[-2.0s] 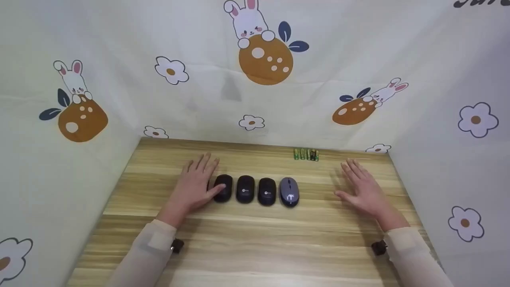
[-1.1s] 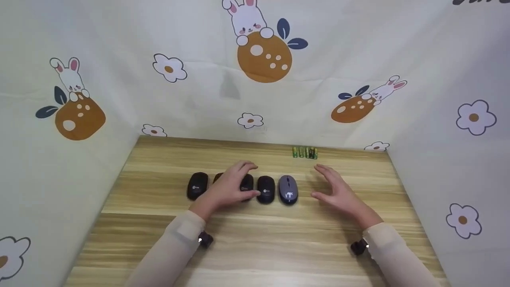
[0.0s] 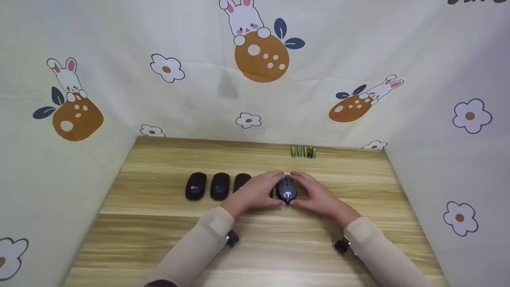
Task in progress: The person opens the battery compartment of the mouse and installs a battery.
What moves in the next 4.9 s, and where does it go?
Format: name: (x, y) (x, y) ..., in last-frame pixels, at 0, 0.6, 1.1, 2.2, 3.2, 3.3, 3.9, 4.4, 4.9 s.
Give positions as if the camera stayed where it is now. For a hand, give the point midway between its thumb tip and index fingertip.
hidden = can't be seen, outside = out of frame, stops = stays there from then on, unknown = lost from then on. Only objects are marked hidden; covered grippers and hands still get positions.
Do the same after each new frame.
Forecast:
gray wireless mouse: (287, 190) (287, 190) (287, 189) (289, 182) (288, 179) (288, 179) (288, 184) (287, 187) (288, 190)
left hand: (282, 191) (284, 193) (285, 192) (287, 184) stops
right hand: (287, 191) (285, 193) (286, 192) (288, 183) (289, 182) (289, 182) (289, 180) (288, 181) (288, 184)

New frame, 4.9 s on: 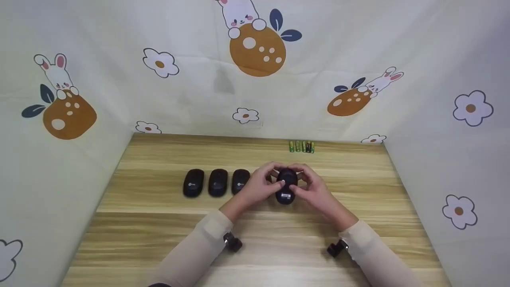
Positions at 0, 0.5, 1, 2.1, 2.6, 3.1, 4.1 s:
black battery cover: (288, 175) (288, 175) (288, 175) (290, 174) (293, 170) (294, 169) (301, 167)
right hand: (286, 180) (286, 180) (286, 180) (287, 178) (291, 174) (292, 172) (303, 168)

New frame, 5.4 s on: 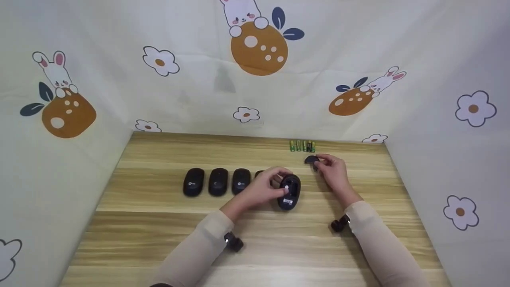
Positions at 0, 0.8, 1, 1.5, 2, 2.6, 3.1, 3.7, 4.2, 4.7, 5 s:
green AA battery: (314, 147) (314, 147) (314, 147) (314, 147) (314, 147) (314, 147) (313, 146) (319, 146) (319, 147) (314, 151) (310, 157)
right hand: (312, 161) (313, 161) (313, 161) (314, 161) (314, 152) (310, 148) (309, 149) (314, 150) (314, 150) (309, 154) (306, 157)

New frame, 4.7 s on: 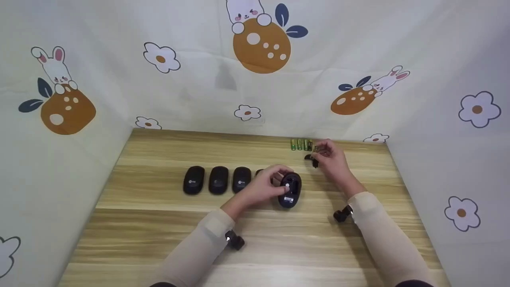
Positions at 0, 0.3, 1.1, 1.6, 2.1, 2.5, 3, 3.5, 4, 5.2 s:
green AA battery: (316, 150) (311, 156) (306, 162) (303, 167) (297, 177) stops
right hand: (310, 153) (308, 156) (303, 161) (301, 165) (297, 174) (294, 178) (293, 181) (292, 182) (293, 177) (294, 177)

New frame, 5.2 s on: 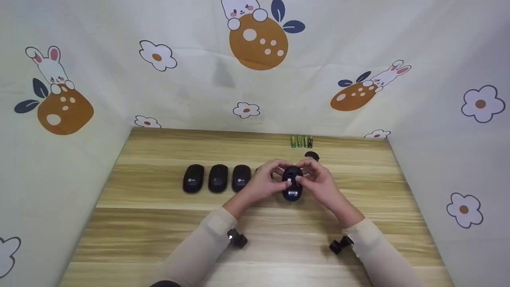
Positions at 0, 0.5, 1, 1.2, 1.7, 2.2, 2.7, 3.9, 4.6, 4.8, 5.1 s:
gray wireless mouse: (292, 183) (292, 183) (292, 182) (292, 181) (291, 181) (291, 182) (294, 175) (298, 161) stops
green AA battery: (296, 178) (296, 178) (296, 176) (296, 176) (295, 176) (295, 177) (298, 169) (301, 156) stops
left hand: (289, 177) (289, 177) (288, 174) (287, 173) (287, 172) (286, 173) (288, 176) (292, 163) stops
right hand: (294, 175) (294, 174) (292, 175) (290, 179) (289, 184) (290, 184) (293, 177) (296, 164) stops

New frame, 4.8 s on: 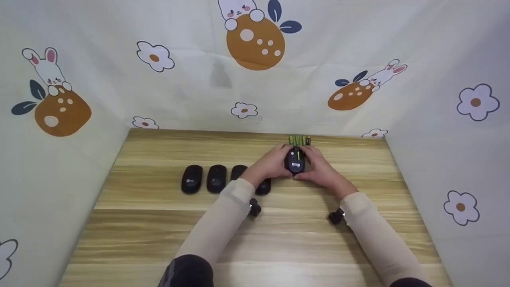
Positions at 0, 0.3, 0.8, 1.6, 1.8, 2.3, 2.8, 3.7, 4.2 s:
left hand: (291, 164) (290, 163) (287, 160) (269, 167) (265, 170) (259, 177) (259, 180) (260, 183) (264, 179)
right hand: (293, 164) (294, 164) (295, 163) (280, 176) (276, 177) (267, 179) (263, 181) (262, 183) (267, 179)

